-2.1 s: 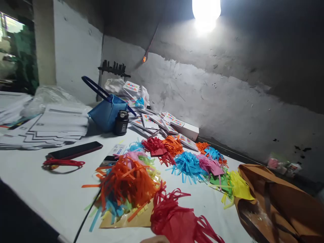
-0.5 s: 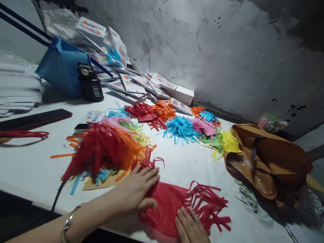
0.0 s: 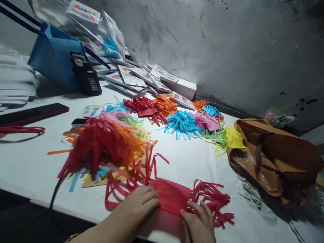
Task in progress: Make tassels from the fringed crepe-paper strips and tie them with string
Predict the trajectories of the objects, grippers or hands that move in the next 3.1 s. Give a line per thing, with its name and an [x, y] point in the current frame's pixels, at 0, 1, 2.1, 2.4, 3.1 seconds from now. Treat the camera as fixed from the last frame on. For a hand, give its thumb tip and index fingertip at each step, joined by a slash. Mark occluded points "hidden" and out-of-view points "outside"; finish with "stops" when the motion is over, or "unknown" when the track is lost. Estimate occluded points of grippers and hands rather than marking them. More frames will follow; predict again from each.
red fringed paper sheet (tassel): [171, 197] [171, 201] [163, 206] [165, 212] [162, 209]
left hand: [155, 203]/[161, 211] [164, 204]/[163, 211] [157, 200]/[159, 210] [154, 204]/[152, 213] [160, 207]/[158, 214]
right hand: [187, 214]/[182, 211] [176, 214]/[169, 209] [166, 210]/[162, 208] [180, 219]/[175, 219] [167, 212]/[162, 214]

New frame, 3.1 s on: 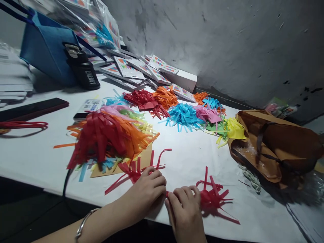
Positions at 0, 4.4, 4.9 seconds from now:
red fringed paper sheet (tassel): [167, 194] hidden outside
left hand: [165, 193]/[163, 199] [266, 199]/[246, 195] [210, 223]/[204, 232]

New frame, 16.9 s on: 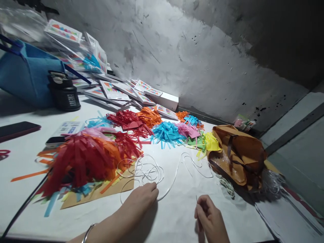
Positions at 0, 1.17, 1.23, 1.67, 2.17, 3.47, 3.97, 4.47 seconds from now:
white string: [157, 175] [145, 173] [144, 172] [143, 172] [165, 171] [173, 177] [170, 177] [169, 179]
left hand: [148, 200]/[153, 207] [130, 156]/[126, 161] [134, 160]/[132, 165] [49, 127]/[31, 138] [144, 176]/[150, 165] [172, 205]/[172, 216] [169, 213]/[170, 226] [166, 228]/[174, 235]

